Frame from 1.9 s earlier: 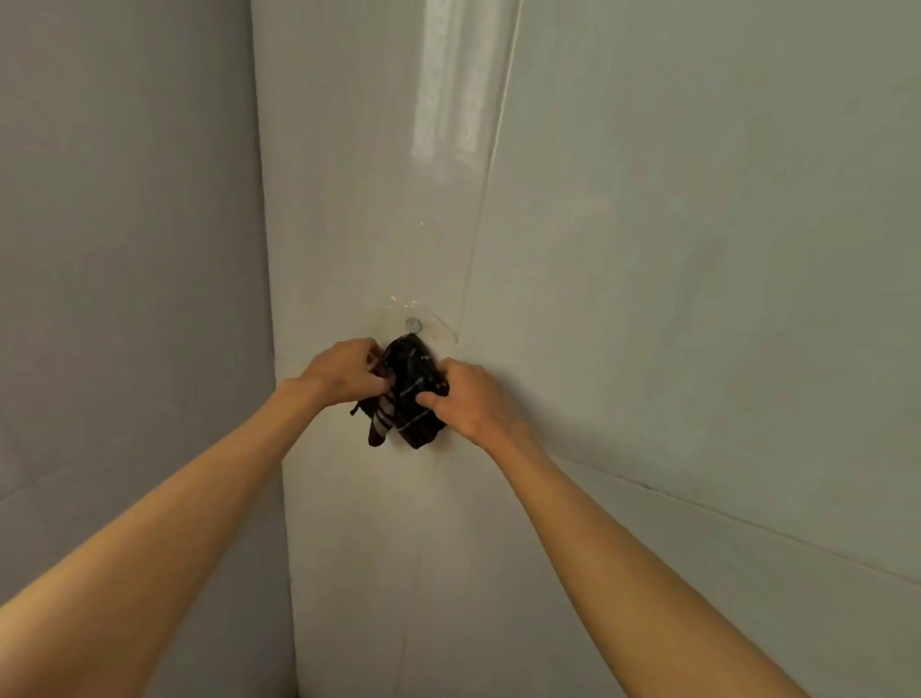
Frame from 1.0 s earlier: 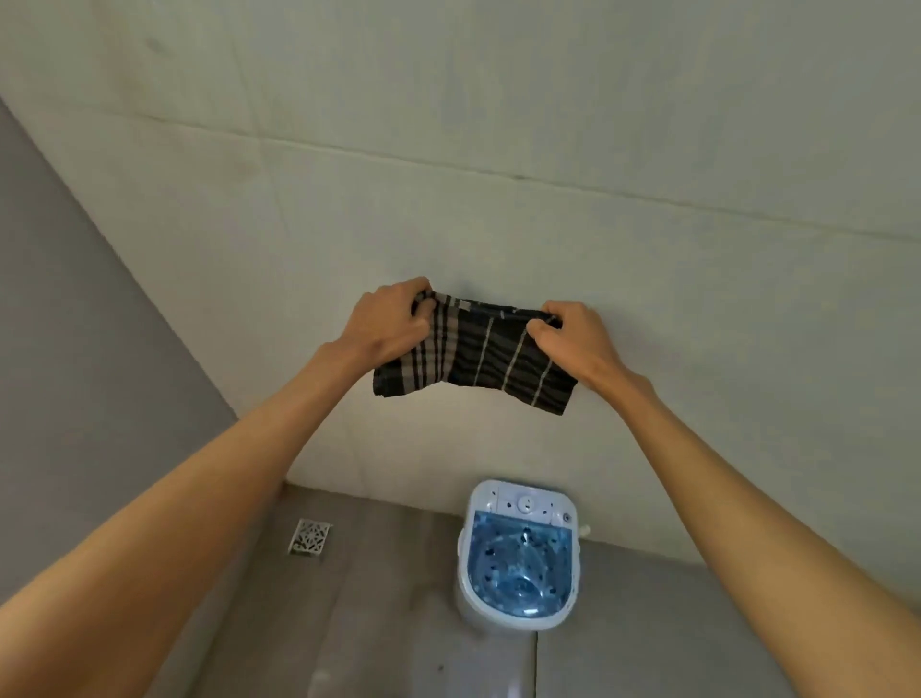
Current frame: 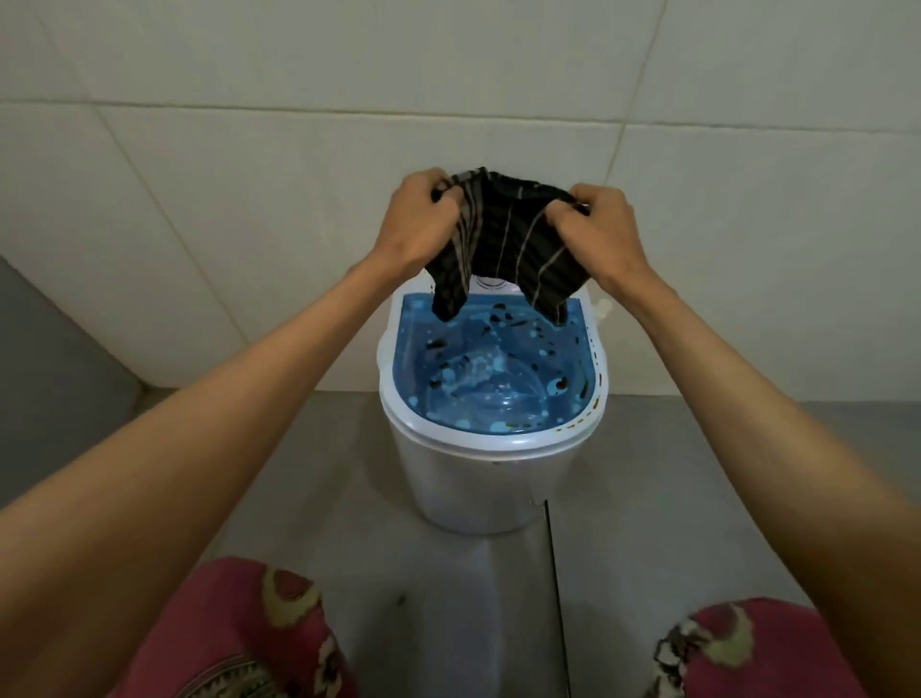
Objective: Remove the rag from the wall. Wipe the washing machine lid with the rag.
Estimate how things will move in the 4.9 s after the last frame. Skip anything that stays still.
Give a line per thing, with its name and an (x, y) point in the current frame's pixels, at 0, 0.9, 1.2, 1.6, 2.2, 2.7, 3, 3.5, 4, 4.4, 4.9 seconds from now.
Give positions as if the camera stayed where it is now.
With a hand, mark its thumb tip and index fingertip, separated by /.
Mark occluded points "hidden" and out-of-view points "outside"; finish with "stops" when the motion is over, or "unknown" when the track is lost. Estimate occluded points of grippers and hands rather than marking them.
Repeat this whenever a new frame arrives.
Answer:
dark plaid rag: (504, 233) (580, 352) (555, 319) (500, 400) (531, 363) (561, 309) (550, 302) (535, 373) (569, 300) (523, 345) (452, 410)
left hand: (453, 190)/(457, 207) (535, 315)/(577, 300) (486, 405)/(430, 308) (463, 457)/(404, 361) (459, 454)/(400, 360) (457, 455)/(403, 362) (457, 457)/(402, 363) (455, 454)/(400, 359) (454, 459)/(398, 359) (456, 458)/(397, 358) (408, 453)/(366, 338)
right hand: (553, 212)/(552, 225) (584, 291)/(579, 299) (567, 313)/(559, 285) (494, 414)/(510, 357) (509, 384)/(533, 339) (545, 321)/(575, 296) (531, 315)/(558, 288) (502, 387)/(557, 356) (552, 311)/(584, 286) (499, 370)/(519, 330) (474, 378)/(463, 350)

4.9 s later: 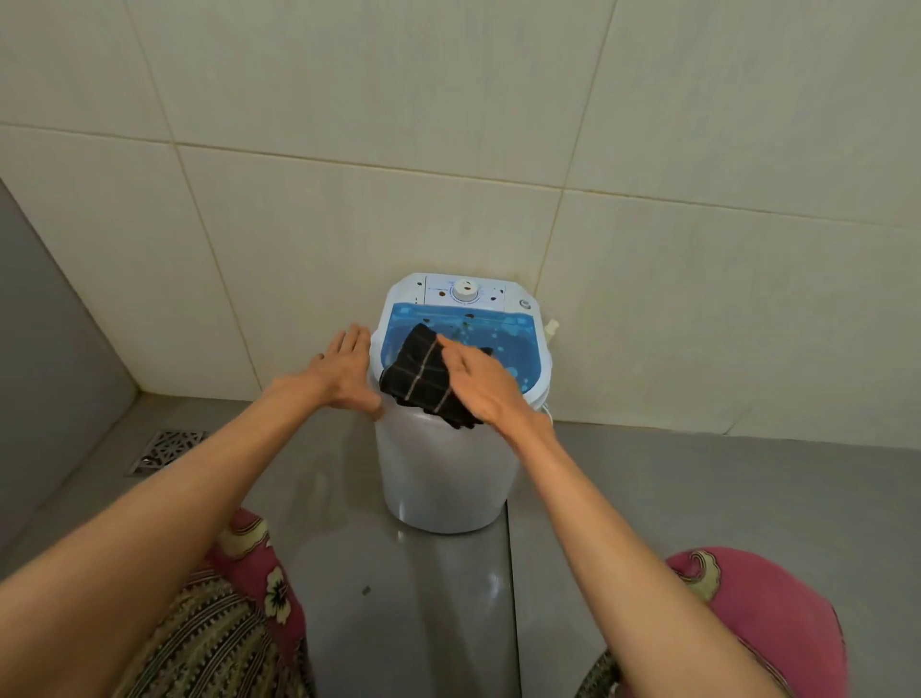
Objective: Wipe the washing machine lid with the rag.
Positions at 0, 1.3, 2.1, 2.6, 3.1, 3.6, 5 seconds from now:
dark plaid rag: (426, 377) (399, 305) (392, 359) (396, 368) (424, 375) (391, 353) (432, 395)
left hand: (388, 412)/(363, 324) (428, 306)/(400, 286) (428, 374)/(436, 354) (453, 356)/(447, 358) (486, 372)/(475, 364) (402, 325)/(380, 317) (484, 372)/(448, 358)
right hand: (444, 348)/(438, 334) (498, 372)/(522, 343) (498, 374)/(524, 344) (497, 374)/(523, 344) (518, 375)/(525, 347) stops

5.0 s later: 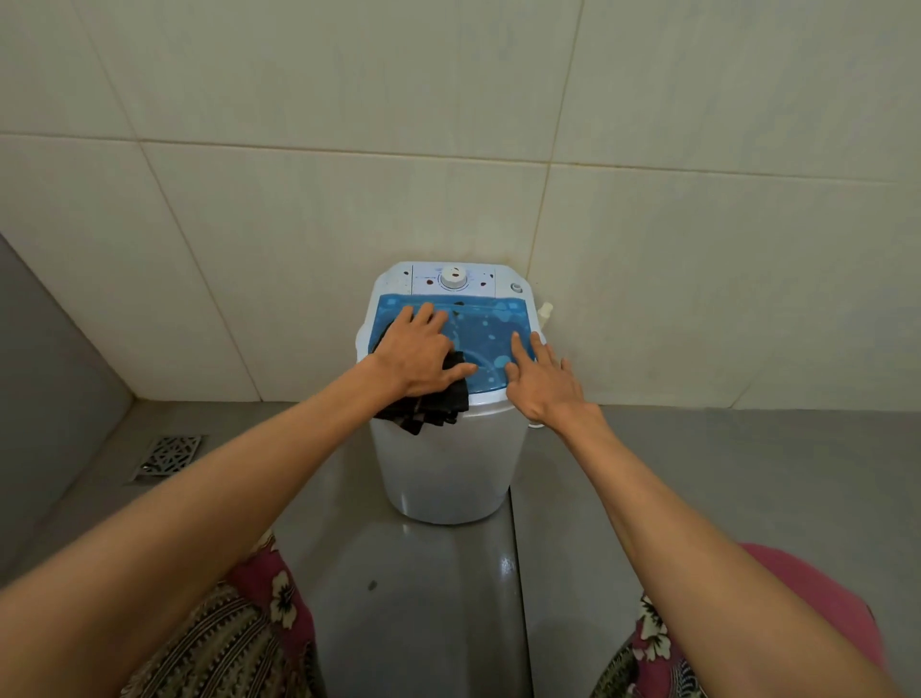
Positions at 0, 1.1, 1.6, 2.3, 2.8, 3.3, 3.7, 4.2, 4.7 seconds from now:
dark plaid rag: (423, 389) (429, 379) (407, 320) (396, 296) (406, 366) (414, 331) (400, 294) (384, 344) (460, 363)
left hand: (475, 362)/(438, 349) (487, 357)/(477, 327) (451, 293)/(407, 269) (398, 262)/(364, 280) (448, 337)/(404, 312) (457, 307)/(415, 282) (425, 266)/(386, 266) (396, 308)/(356, 313) (501, 321)/(468, 298)
right hand: (510, 363)/(517, 332) (511, 363)/(517, 332) (512, 363)/(517, 332) (510, 363)/(516, 333) (509, 362)/(514, 332) (517, 363)/(516, 332) (516, 365)/(516, 332) (515, 365)/(516, 332) (527, 349)/(524, 329)

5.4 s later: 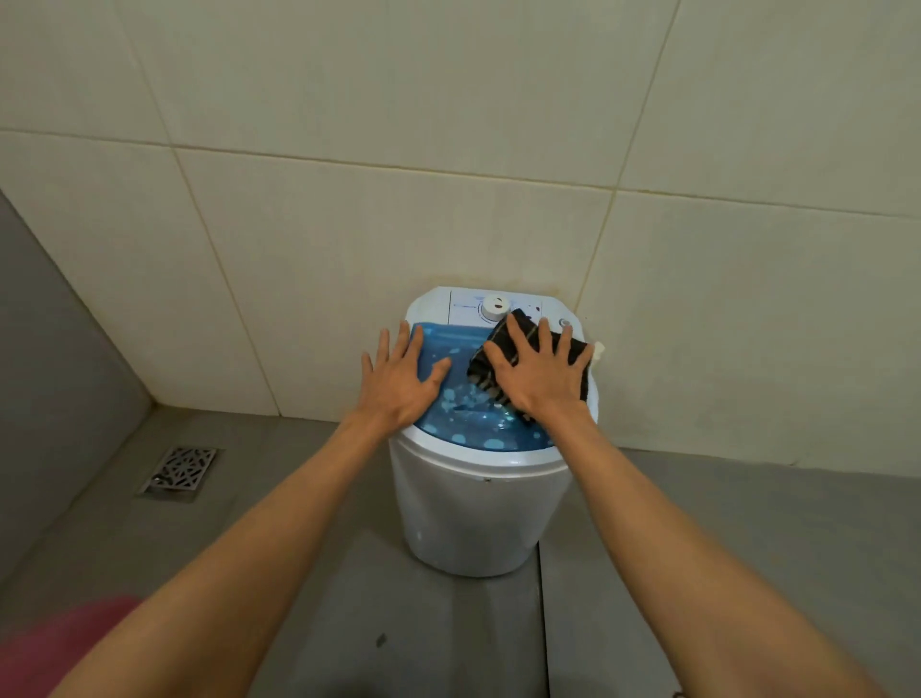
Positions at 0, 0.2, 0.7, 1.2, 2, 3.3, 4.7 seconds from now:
dark plaid rag: (524, 360) (535, 333) (553, 364) (545, 386) (559, 360) (499, 322) (527, 364)
right hand: (488, 346)/(514, 317) (508, 317)/(530, 293) (538, 343)/(571, 326) (521, 360)/(544, 334) (555, 337)/(600, 330) (473, 294)/(493, 287) (481, 357)/(496, 326)

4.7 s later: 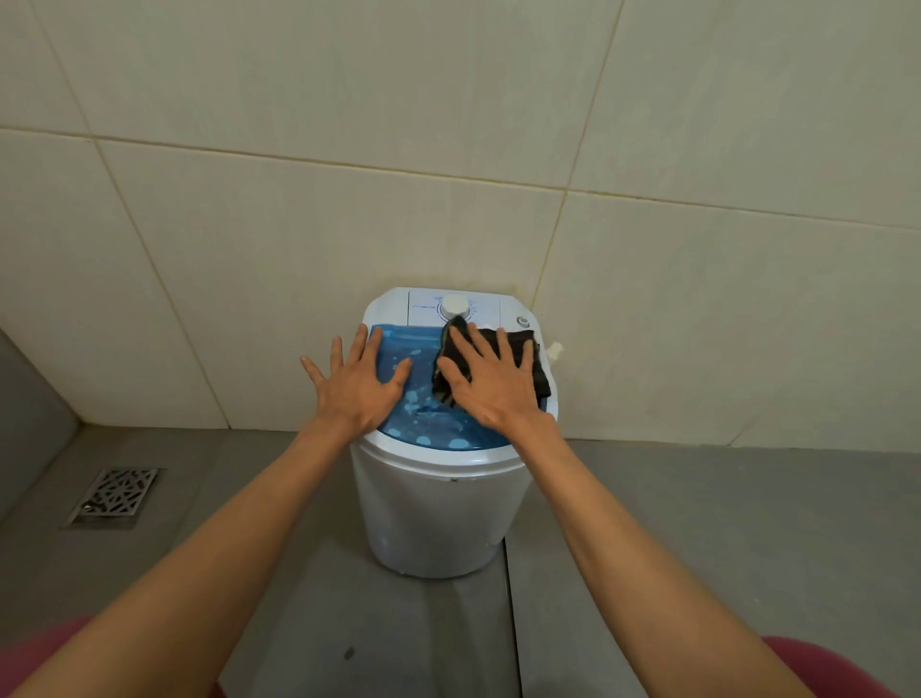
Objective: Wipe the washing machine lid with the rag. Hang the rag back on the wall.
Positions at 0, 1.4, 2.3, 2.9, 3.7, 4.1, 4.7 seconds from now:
dark plaid rag: (489, 363) (500, 336) (519, 238) (566, 230) (458, 230) outside hidden
left hand: (409, 360)/(375, 326) (521, 238)/(512, 293) (505, 183)/(524, 179) (558, 100)/(569, 136) (452, 207)/(424, 208) outside unknown
right hand: (443, 358)/(457, 326) (532, 327)/(492, 298) (567, 183)/(545, 175) (574, 150)/(591, 117) (475, 199)/(477, 198) outside unknown

